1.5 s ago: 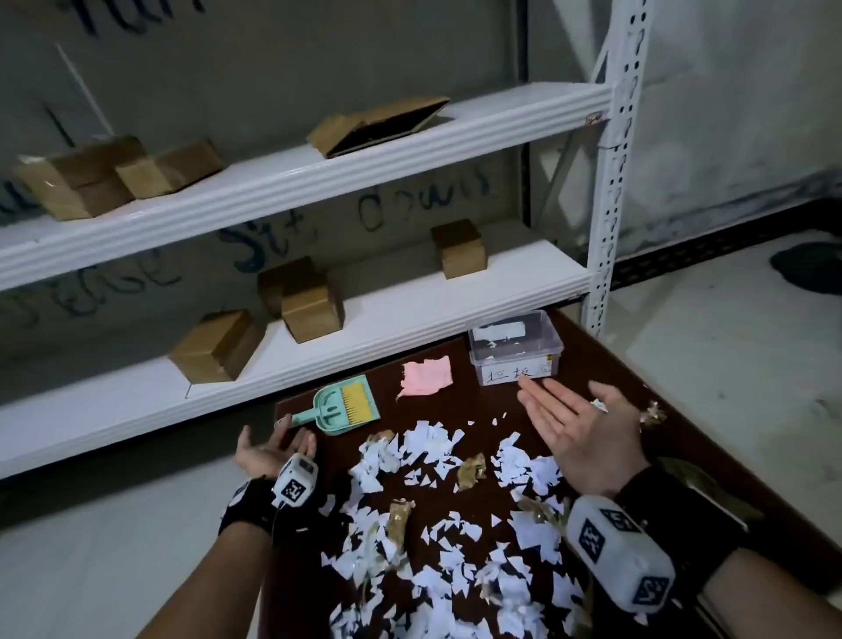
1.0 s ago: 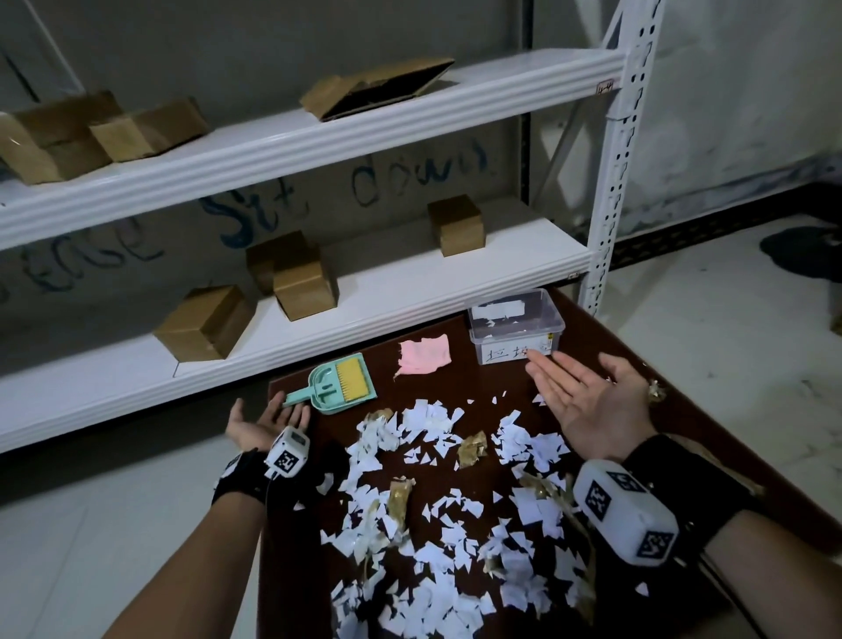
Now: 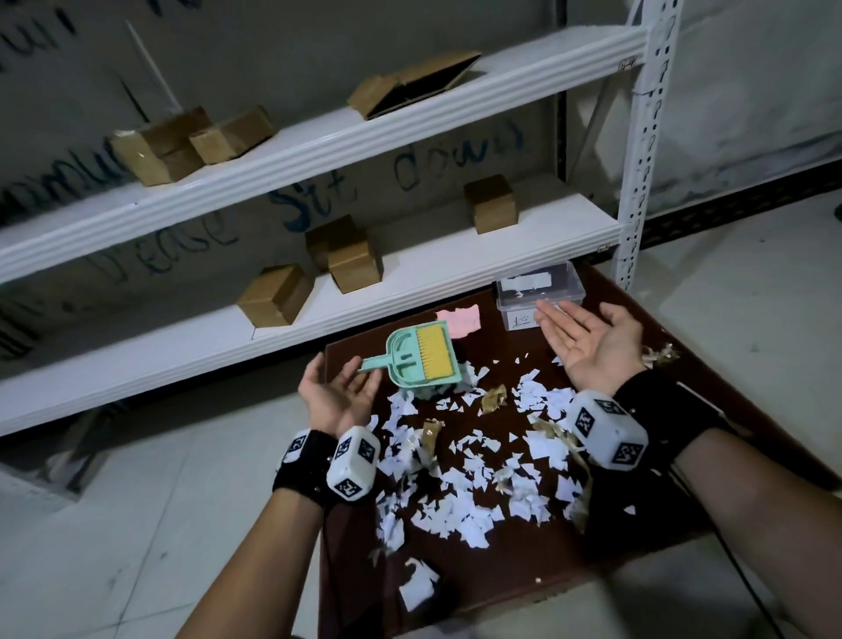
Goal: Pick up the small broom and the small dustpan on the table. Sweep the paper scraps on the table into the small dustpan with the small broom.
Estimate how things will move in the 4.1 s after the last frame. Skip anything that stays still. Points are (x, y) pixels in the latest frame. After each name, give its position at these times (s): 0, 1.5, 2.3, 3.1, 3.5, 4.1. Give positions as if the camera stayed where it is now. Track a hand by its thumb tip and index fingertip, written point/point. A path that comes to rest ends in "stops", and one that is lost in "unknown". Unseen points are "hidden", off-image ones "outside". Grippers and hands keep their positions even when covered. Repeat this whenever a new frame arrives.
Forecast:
small green dustpan: (418, 356) (483, 408) (436, 378) (432, 388) (437, 401) (437, 409)
small green broom with yellow bristles: (421, 354) (484, 405) (515, 355) (584, 315) (650, 318) (664, 325)
left hand: (327, 347)/(339, 358) (440, 373)/(436, 362) (390, 367)/(383, 352) (376, 364)/(368, 373) (392, 374)/(384, 378) (393, 379)/(387, 385)
right hand: (597, 304)/(557, 302) (475, 401)/(476, 375) (501, 366)/(495, 347) (578, 289)/(568, 306) (645, 285)/(638, 283) (657, 300)/(670, 318)

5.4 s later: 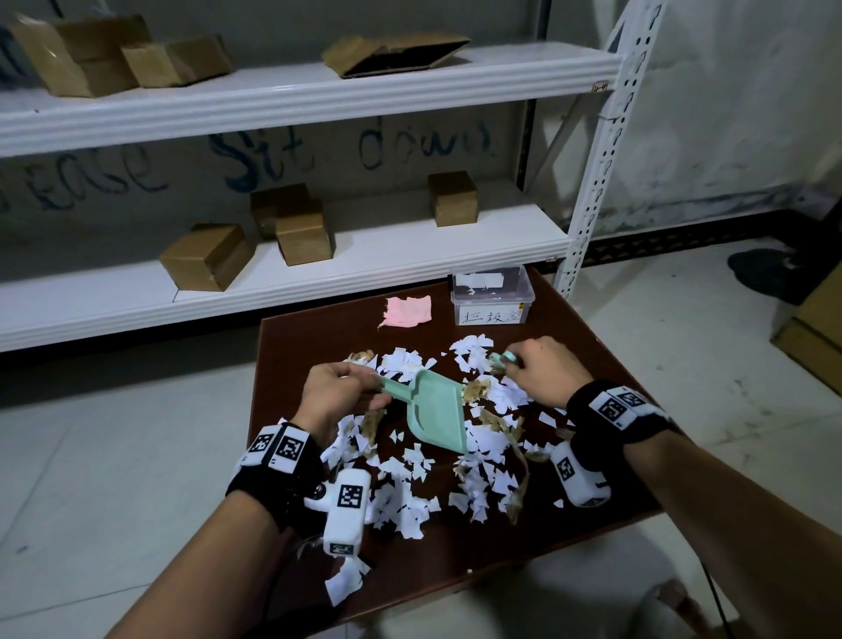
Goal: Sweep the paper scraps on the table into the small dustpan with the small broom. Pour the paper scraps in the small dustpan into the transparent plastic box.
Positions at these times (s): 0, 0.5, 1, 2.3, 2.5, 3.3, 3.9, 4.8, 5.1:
small green dustpan: (434, 408) (439, 410) (425, 407) (432, 373) (431, 363) (417, 322) (457, 291) (499, 289) (504, 286)
small green broom with yellow bristles: (501, 362) (460, 374) (516, 365) (533, 297) (548, 291) (464, 385) (481, 370) (525, 352) (527, 349)
white and brown paper scraps: (460, 445) (453, 448) (443, 443) (447, 363) (440, 356) (423, 313) (465, 283) (439, 444) (439, 444)
left hand: (373, 386)/(377, 385) (378, 387)/(381, 386) (364, 401)/(365, 397) (365, 400)/(367, 391) (364, 393)/(365, 383) (367, 360)/(370, 354) (406, 318)/(411, 314) (477, 280)/(476, 285) (490, 274)/(483, 276)
right hand: (506, 363)/(516, 375) (473, 354)/(467, 364) (512, 332)/(521, 348) (573, 265)/(557, 281) (593, 257)/(578, 272) (469, 341)/(476, 361) (483, 328)/(492, 346) (530, 311)/(538, 336) (534, 307)/(544, 333)

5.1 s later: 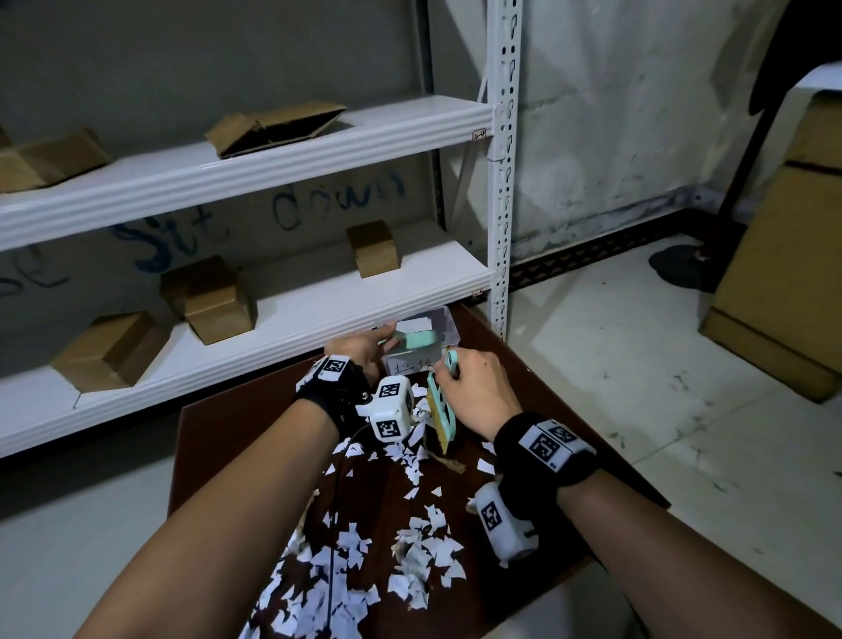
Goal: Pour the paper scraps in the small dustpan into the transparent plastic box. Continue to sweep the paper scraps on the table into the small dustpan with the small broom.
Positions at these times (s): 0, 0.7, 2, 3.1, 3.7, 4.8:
small green dustpan: (416, 339) (415, 327) (313, 384) (357, 477) (377, 485) (376, 487)
small green broom with yellow bristles: (441, 406) (443, 402) (468, 384) (525, 435) (423, 431) (423, 435)
white and brown paper scraps: (379, 520) (379, 520) (379, 520) (379, 520) (420, 474) (406, 473)
left hand: (400, 329)/(393, 333) (400, 303)/(387, 320) (258, 418)/(264, 413) (285, 496)/(288, 486) (296, 509)/(302, 496) (293, 507)/(303, 498)
right hand: (441, 361)/(455, 386) (443, 356)/(451, 379) (456, 346)/(468, 353) (506, 387)/(520, 381) (425, 392)/(429, 404) (416, 396)/(434, 417)

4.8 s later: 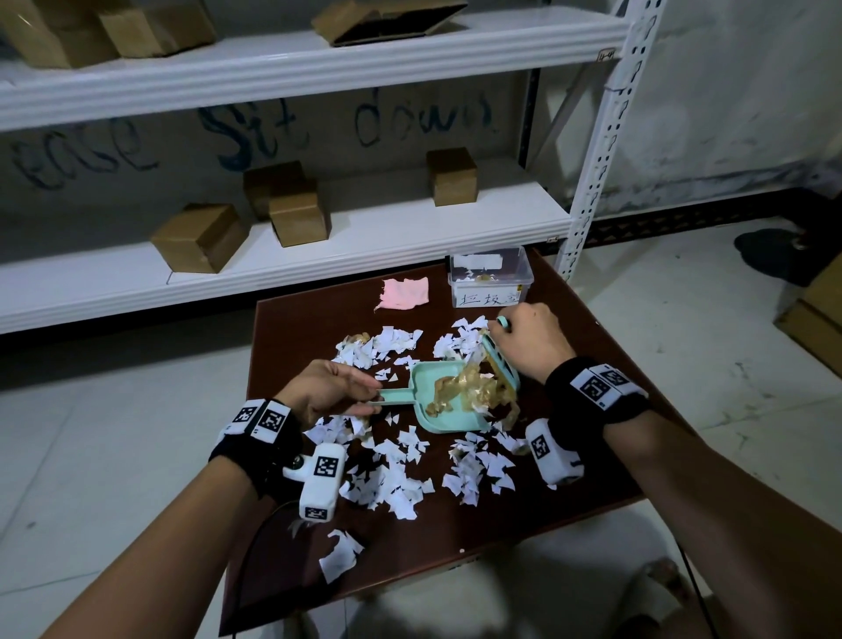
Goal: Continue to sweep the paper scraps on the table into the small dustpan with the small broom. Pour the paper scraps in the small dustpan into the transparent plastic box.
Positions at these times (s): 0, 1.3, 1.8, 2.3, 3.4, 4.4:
small green dustpan: (443, 397) (443, 365) (440, 338) (463, 296) (489, 274) (481, 216)
small green broom with yellow bristles: (497, 358) (541, 296) (550, 290) (576, 280) stops
white and brown paper scraps: (471, 391) (448, 351) (445, 324) (465, 284) (480, 260) (414, 423)
left hand: (368, 399)/(376, 393) (357, 391)/(371, 382) (359, 371)/(368, 361) (387, 327)/(395, 319) (440, 275)/(448, 273) (413, 250)/(424, 240)
right hand: (496, 321)/(511, 343) (578, 254)/(563, 272) (588, 247)/(576, 266) (625, 240)/(604, 250) (637, 237)/(617, 253) (629, 234)/(611, 252)

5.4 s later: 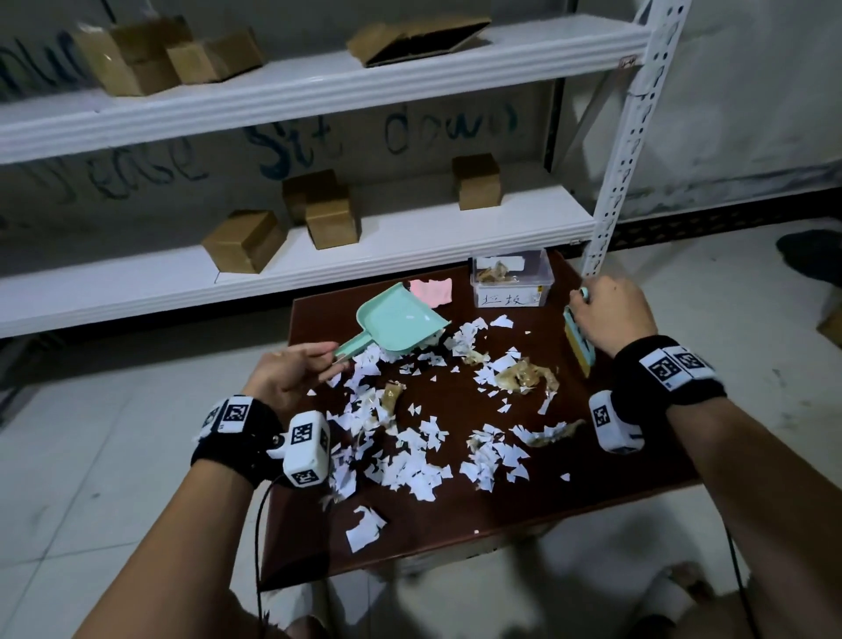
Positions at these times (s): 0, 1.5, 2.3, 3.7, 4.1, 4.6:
small green dustpan: (397, 320) (457, 391) (459, 354) (511, 269) (515, 262) (498, 252)
small green broom with yellow bristles: (579, 335) (489, 363) (549, 301) (581, 296) (582, 293) (573, 297)
white and brown paper scraps: (434, 419) (459, 385) (457, 352) (511, 261) (430, 418) (430, 418)
left hand: (323, 366)/(334, 352) (385, 394)/(391, 390) (381, 382)/(393, 374) (467, 259)/(472, 262) (485, 243)/(484, 244) (446, 241)/(446, 238)
right hand: (577, 290)/(586, 305) (488, 324)/(502, 348) (578, 255)/(569, 282) (614, 244)/(601, 267) (615, 242)/(604, 271) (601, 244)/(590, 271)

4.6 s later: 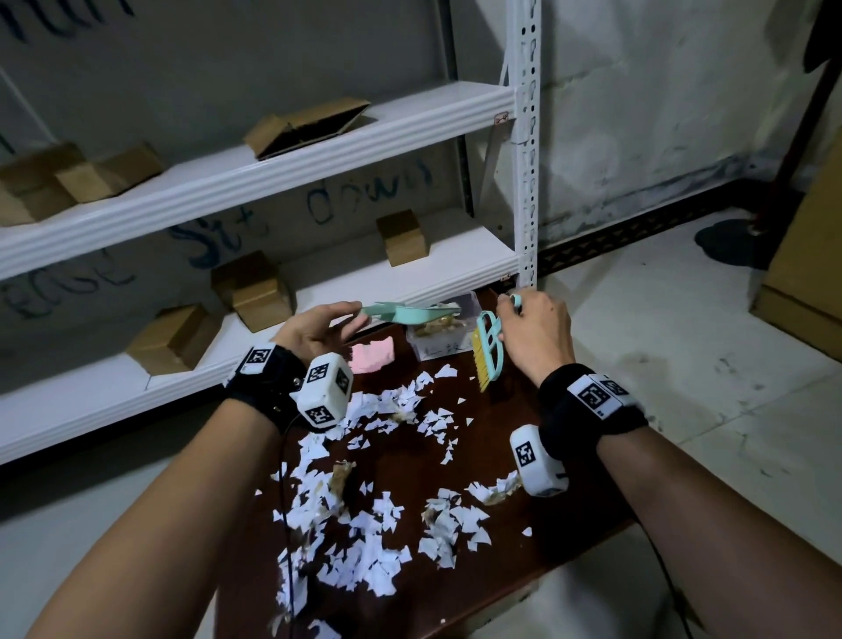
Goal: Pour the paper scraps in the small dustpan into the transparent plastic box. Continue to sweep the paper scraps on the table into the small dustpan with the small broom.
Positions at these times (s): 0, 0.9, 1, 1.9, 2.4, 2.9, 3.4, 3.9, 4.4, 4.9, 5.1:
small green dustpan: (412, 312) (335, 369) (335, 363) (340, 440) (339, 498) (373, 500) (382, 498) (389, 494) (390, 487) (386, 467) (384, 438)
small green broom with yellow bristles: (489, 345) (467, 397) (466, 399) (522, 451) (479, 480) (433, 467) (461, 441) (432, 495) (416, 471) (416, 423) (431, 392)
white and brown paper scraps: (382, 490) (382, 490) (382, 490) (382, 490) (382, 490) (420, 505) (416, 500) (415, 491) (395, 484) (393, 466) (391, 437)
left hand: (358, 312)/(357, 309) (286, 423)/(292, 413) (283, 423)/(288, 411) (252, 470)/(266, 458) (254, 502)/(266, 492) (286, 506)/(296, 501) (294, 500)/(303, 497) (299, 499)/(309, 495) (306, 498)/(314, 495) (304, 490)/(313, 484) (304, 480)/(314, 475)
right hand: (503, 290)/(500, 316) (462, 342)/(475, 367) (458, 346)/(474, 371) (491, 405)/(512, 418) (441, 436)/(468, 448) (413, 423)/(443, 436) (435, 389)/(456, 411) (411, 439)/(435, 450) (406, 409)/(437, 434) (416, 374)/(428, 407) (442, 342)/(444, 368)

